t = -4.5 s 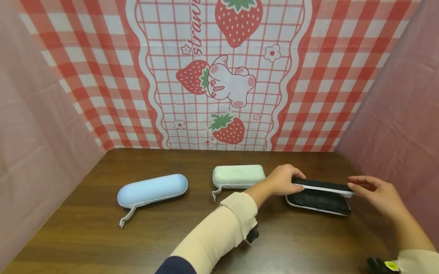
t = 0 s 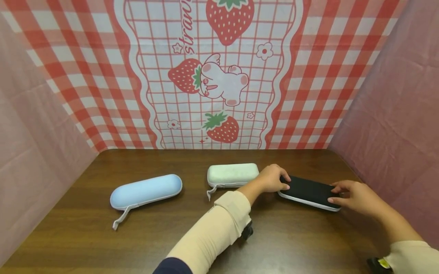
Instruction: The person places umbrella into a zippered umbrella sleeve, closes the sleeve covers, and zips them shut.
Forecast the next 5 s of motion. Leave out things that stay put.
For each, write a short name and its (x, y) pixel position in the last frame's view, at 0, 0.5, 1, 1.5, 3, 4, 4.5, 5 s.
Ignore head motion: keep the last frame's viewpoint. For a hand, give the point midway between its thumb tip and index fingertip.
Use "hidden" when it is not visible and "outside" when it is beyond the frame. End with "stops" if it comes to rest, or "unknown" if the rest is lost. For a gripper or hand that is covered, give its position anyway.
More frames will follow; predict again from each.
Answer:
black zippered umbrella case: (309, 193) (310, 193) (312, 197) (313, 199) (314, 200) (313, 203) (315, 203) (317, 201)
left hand: (293, 183) (293, 184) (293, 189) (293, 193) (321, 185) (312, 187) (297, 182) (287, 179)
right hand: (331, 196) (333, 193) (330, 193) (333, 197) (334, 197) (334, 199) (338, 201) (340, 199)

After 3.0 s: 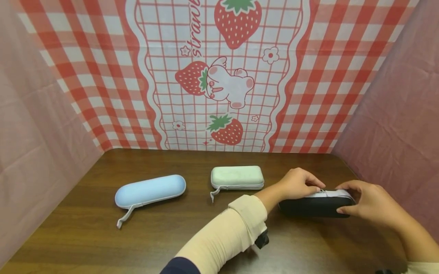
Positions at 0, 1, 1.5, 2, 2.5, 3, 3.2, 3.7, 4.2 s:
left hand: (325, 188) (315, 190) (300, 186) (290, 182) (284, 186) (281, 188) (279, 191) (278, 189) (278, 193)
right hand: (338, 201) (338, 203) (341, 205) (344, 203) (343, 201) (338, 195) (334, 196) (325, 200) (324, 200)

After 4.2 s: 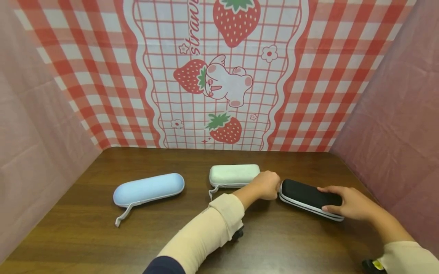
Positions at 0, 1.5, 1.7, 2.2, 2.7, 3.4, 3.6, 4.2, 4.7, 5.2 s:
black zippered umbrella case: (311, 199) (305, 197) (304, 198) (305, 200) (304, 200) (303, 202) (303, 202) (306, 203) (299, 204) (302, 204)
left hand: (276, 191) (285, 197) (282, 195) (282, 197) (288, 205) (292, 210) (295, 215) (289, 211) (279, 196) (277, 195)
right hand: (322, 199) (313, 198) (312, 202) (312, 205) (311, 205) (311, 204) (311, 204) (310, 211) (311, 195) (313, 198)

